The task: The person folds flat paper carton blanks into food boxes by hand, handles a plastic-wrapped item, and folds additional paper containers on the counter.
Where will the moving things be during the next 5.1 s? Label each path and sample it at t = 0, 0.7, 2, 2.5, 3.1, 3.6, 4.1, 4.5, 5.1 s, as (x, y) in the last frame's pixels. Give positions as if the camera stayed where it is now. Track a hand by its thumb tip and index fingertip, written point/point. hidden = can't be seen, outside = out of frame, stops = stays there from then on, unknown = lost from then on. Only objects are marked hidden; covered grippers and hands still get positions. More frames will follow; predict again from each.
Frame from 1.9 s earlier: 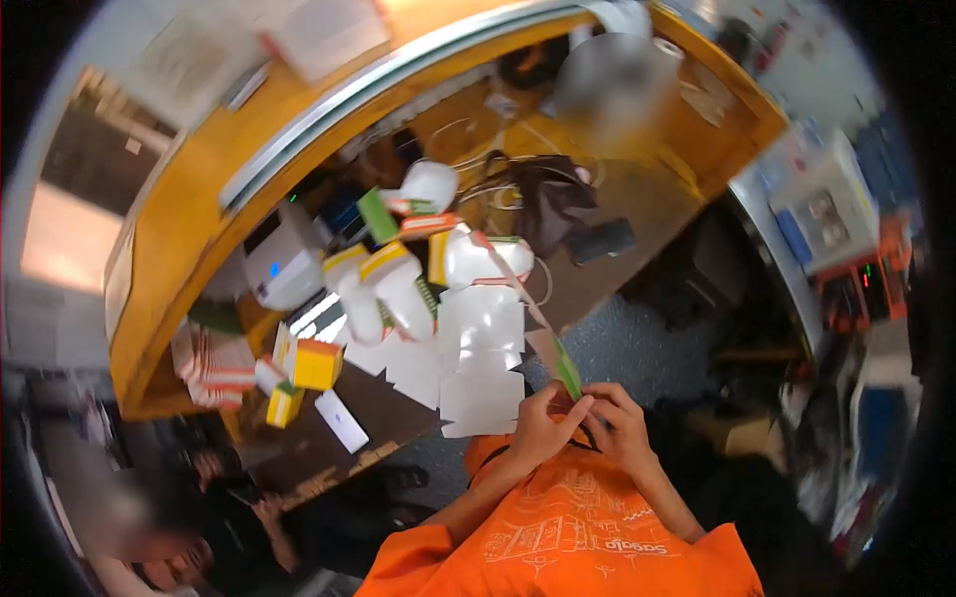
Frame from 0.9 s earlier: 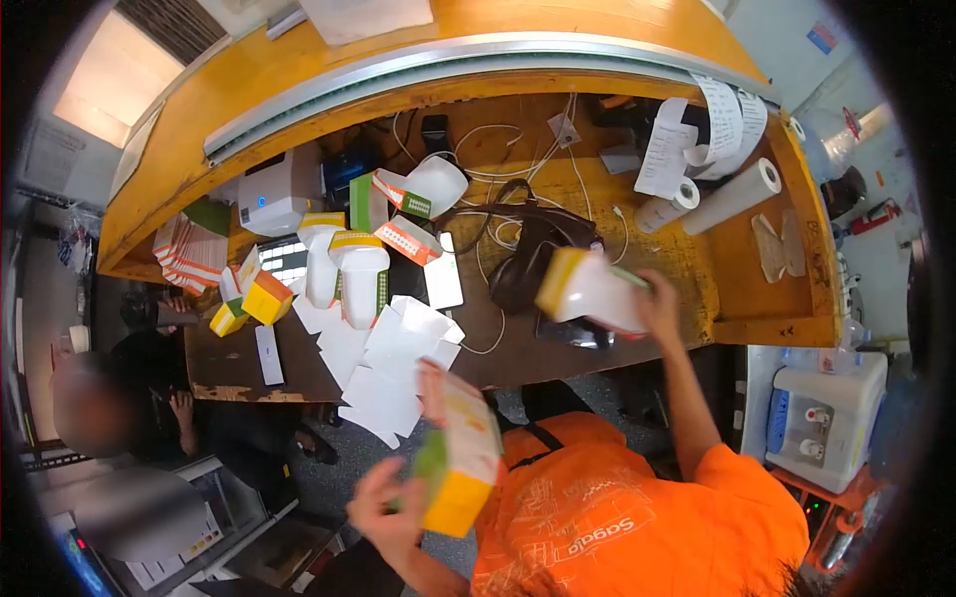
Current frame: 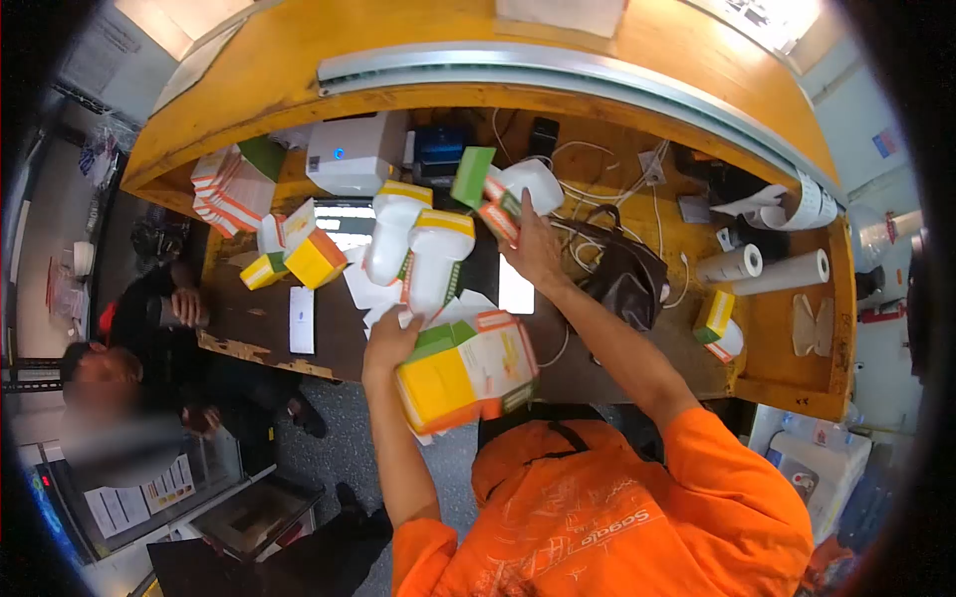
printed flat carton blank: (466, 373) (473, 342) (691, 436) (496, 441) (487, 393) (463, 375) (504, 421) (673, 411) (735, 333)
large green and orange food box: (505, 194) (558, 199) (755, 326) stops
folded food box with yellow flap: (393, 228) (369, 230) (694, 289) stops
folded food box with green edge: (436, 258) (436, 258) (716, 376) (703, 380) stops
bunch of white flat carton blanks: (411, 321) (411, 321) (411, 321) (431, 345) (421, 320) (419, 304) (451, 326) (632, 278) (661, 228)
left hand: (426, 314)/(407, 304) (398, 285)/(389, 288) (662, 391)/(645, 377) (427, 430)/(412, 431) (409, 385)/(393, 386) (402, 362)/(374, 367) (433, 391)/(416, 374) (630, 359)/(600, 335) (686, 279)/(672, 267)
right hand: (497, 243)/(529, 189) (593, 255)/(595, 240) (741, 387)/(746, 366) (602, 349)/(597, 328) (342, 279)/(337, 260) (356, 256)/(345, 238) (598, 324)/(596, 316) (730, 356)/(731, 331) (778, 361)/(777, 334)

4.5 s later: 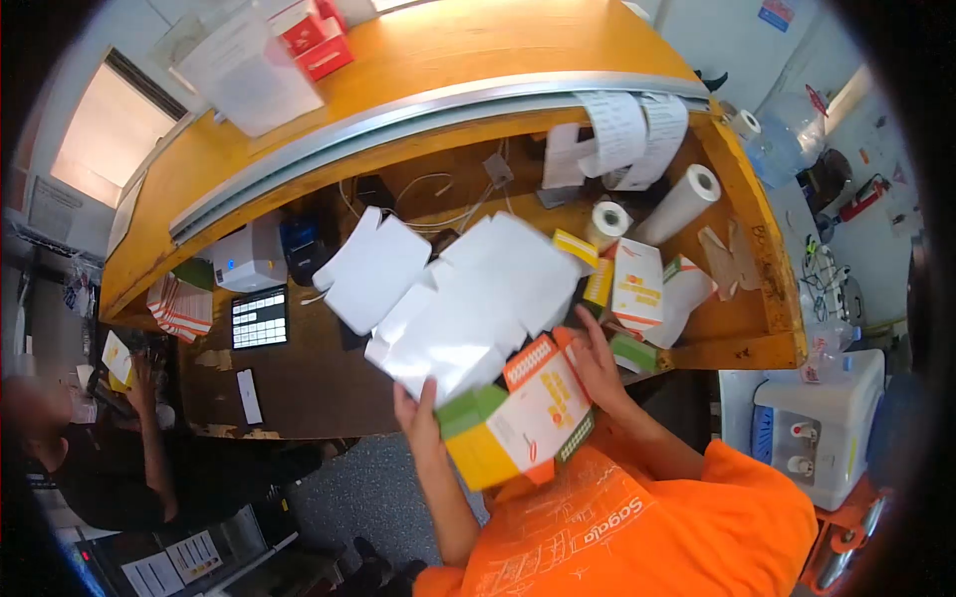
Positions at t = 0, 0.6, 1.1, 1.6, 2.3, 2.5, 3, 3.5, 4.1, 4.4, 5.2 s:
printed flat carton blank: (518, 418) (594, 311) (559, 355) (431, 564) (465, 586) (468, 581) (456, 563) (437, 539) (430, 527) (434, 522) (427, 489)
bunch of white flat carton blanks: (456, 296) (505, 230) (495, 227) stops
gold-edged smartphone: hidden hidden hidden (500, 370) (488, 366) (430, 409) (320, 376) (291, 381) stops
smartphone with lit screen and charging cable: (383, 320) (383, 320) (383, 320) (383, 320) (383, 320) (383, 320) (383, 320) (385, 322) (339, 330) stops
black smartphone: (376, 248) (376, 248) (376, 248) (376, 248) (376, 248) (376, 248) (376, 248) (376, 248) (376, 248) (375, 257) (517, 180)
left hand: (433, 378)/(408, 361) (513, 276)/(505, 268) (500, 409)/(478, 385) (444, 586)/(430, 583) (471, 595)/(460, 591) (469, 589)/(458, 585) (463, 575)/(456, 572) (445, 553)/(437, 549) (438, 541)/(429, 537) (441, 537)/(432, 533) (436, 509)/(421, 505)
right hand: (574, 343)/(578, 312) (657, 326)/(657, 292) (628, 334)/(622, 285) (524, 402)/(516, 364) (492, 391)/(488, 383) (439, 441)/(445, 412) (322, 407)/(323, 370) (388, 325)/(396, 317) (354, 301)/(351, 295) (386, 265)/(362, 243) (500, 187)/(499, 150)

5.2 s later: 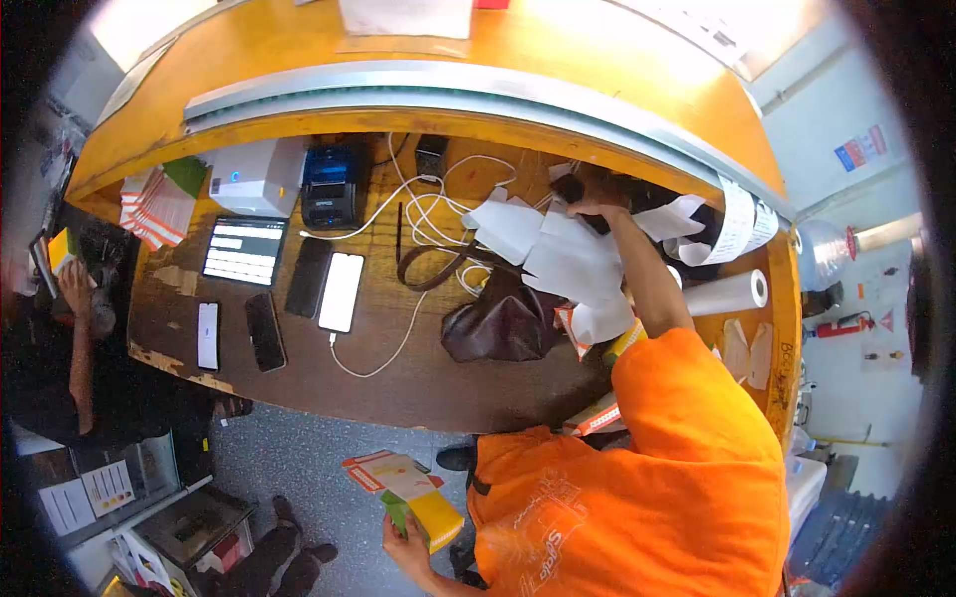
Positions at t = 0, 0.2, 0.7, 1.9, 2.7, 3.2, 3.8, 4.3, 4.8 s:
printed flat carton blank: (403, 494) (402, 494) (403, 503) (445, 566) (487, 512) (489, 500) (517, 486) (507, 483) (506, 484)
left hand: (411, 517)/(394, 509) (410, 513)/(393, 503) (410, 522)/(396, 511) (446, 572)/(441, 571) (485, 542)/(476, 538) (505, 526)/(501, 520) (524, 508)/(512, 499) (514, 499)/(500, 495) (517, 508)/(508, 502)
right hand: (574, 205)/(583, 168) (570, 219)/(582, 187) (602, 227)/(603, 221) (528, 381)/(522, 364) (596, 486)/(592, 469) (548, 376)/(542, 359) (517, 296)/(508, 288) (677, 209)/(677, 208) (666, 234)/(667, 230)

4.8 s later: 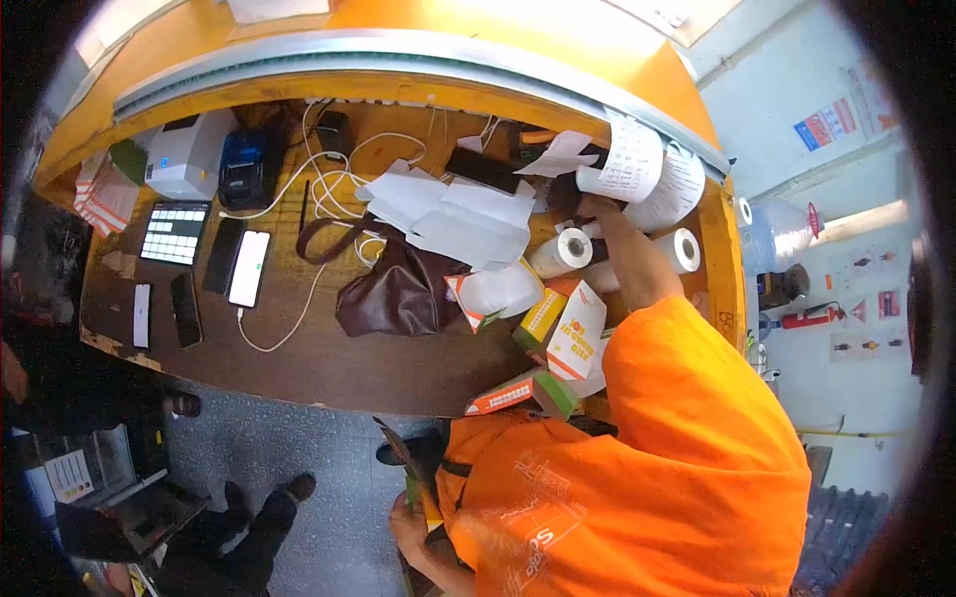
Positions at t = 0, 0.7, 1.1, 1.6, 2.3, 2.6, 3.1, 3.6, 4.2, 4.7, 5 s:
printed flat carton blank: (409, 470) (407, 470) (411, 470) (413, 468) (408, 468) (396, 476) (387, 472) (393, 469) (401, 491) (408, 479) (413, 473)
left hand: (421, 497)/(413, 490) (414, 491)/(404, 481) (414, 488)/(405, 480) (417, 485)/(411, 476) (407, 486)/(402, 476) (400, 491)/(393, 482) (406, 494)/(400, 488) (412, 494)/(405, 485) (409, 497)/(402, 488) (413, 498)/(404, 486) (417, 490)/(409, 481)
right hand: (586, 204)/(589, 200) (594, 185)/(598, 174) (593, 194)/(600, 180) (585, 208)/(599, 200) (596, 205)/(609, 199) (565, 235)/(577, 220) (528, 250)/(538, 235) (585, 233)/(595, 223) (582, 205)/(592, 196) (602, 203)/(595, 200) (617, 196)/(608, 194)

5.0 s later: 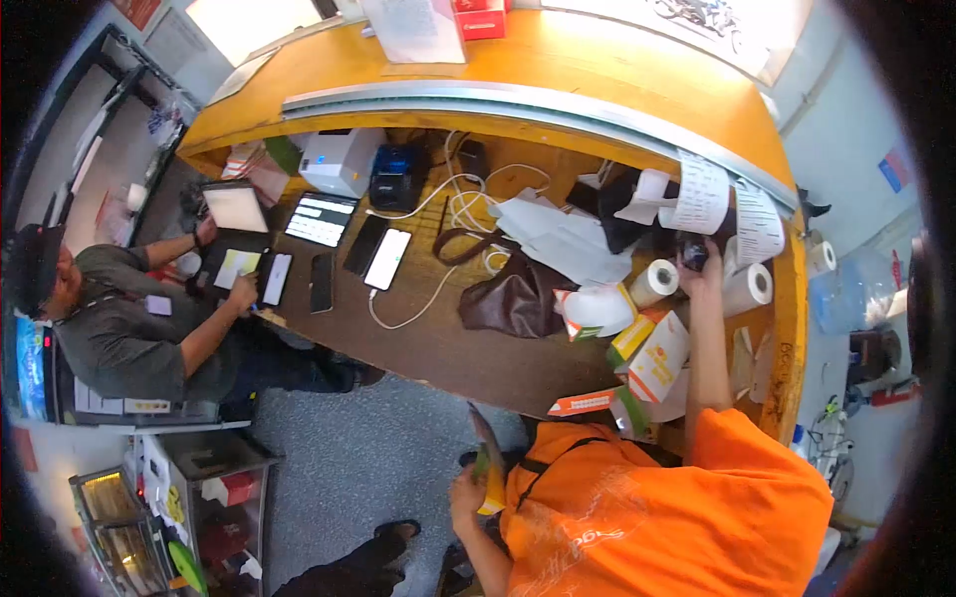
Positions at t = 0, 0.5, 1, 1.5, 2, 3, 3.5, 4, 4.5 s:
printed flat carton blank: (487, 457) (482, 457) (467, 474) (464, 475) (464, 480) (466, 489) (439, 475) (419, 525) (422, 526)
plastic-wrapped dark packet: (693, 254) (624, 242) (468, 282) (453, 293) (440, 284) stops
left hand: (485, 472)/(481, 463) (481, 476)/(477, 466) (473, 491)/(466, 484) (468, 494)/(462, 487) (471, 497)/(464, 489) (475, 502)/(467, 494) (433, 495)/(430, 484) (450, 539)/(450, 529) (473, 544)/(475, 546)
right hand: (707, 233)/(700, 232) (648, 236)/(634, 234) (495, 274)/(474, 290) (447, 311)/(455, 305) (433, 304)/(451, 307) (460, 325)/(439, 302) (465, 483)/(440, 462) (465, 540)/(455, 522) (464, 534)/(472, 528)

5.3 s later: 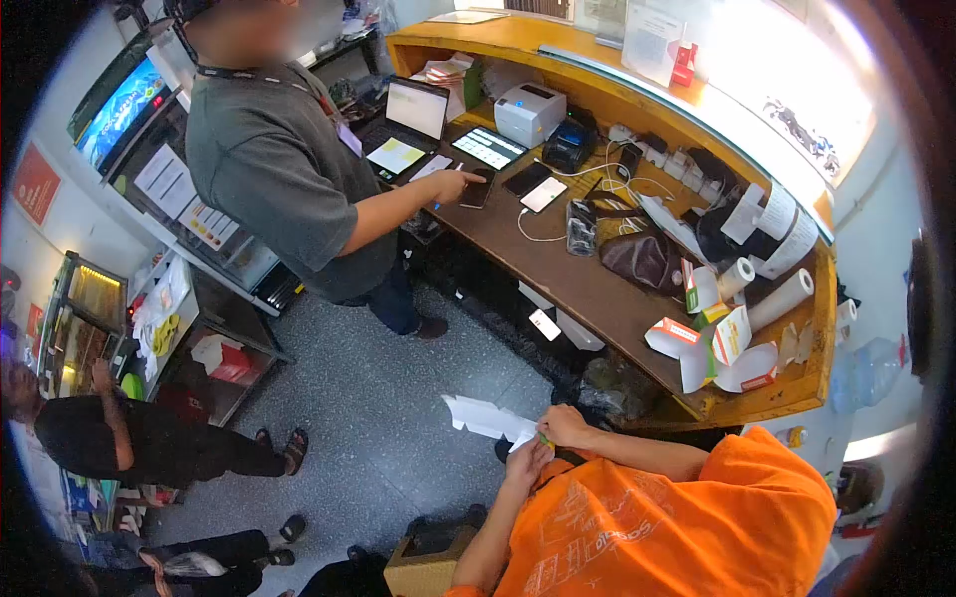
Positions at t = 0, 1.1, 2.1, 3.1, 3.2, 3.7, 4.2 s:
printed flat carton blank: (496, 422) (500, 427) (523, 417) (550, 393) (560, 401) (581, 379) (615, 338)
left hand: (538, 434)/(542, 434) (542, 436)/(549, 433) (566, 429)/(569, 424) (578, 429)/(580, 424) (576, 426)/(579, 422) (585, 407)/(584, 401) (642, 369)/(644, 371)
right hand: (543, 427)/(542, 427) (548, 429)/(542, 427) (573, 421)/(569, 419) (586, 429)/(588, 429) (590, 434)/(587, 433) (603, 406)/(603, 397) (642, 355)/(647, 344)

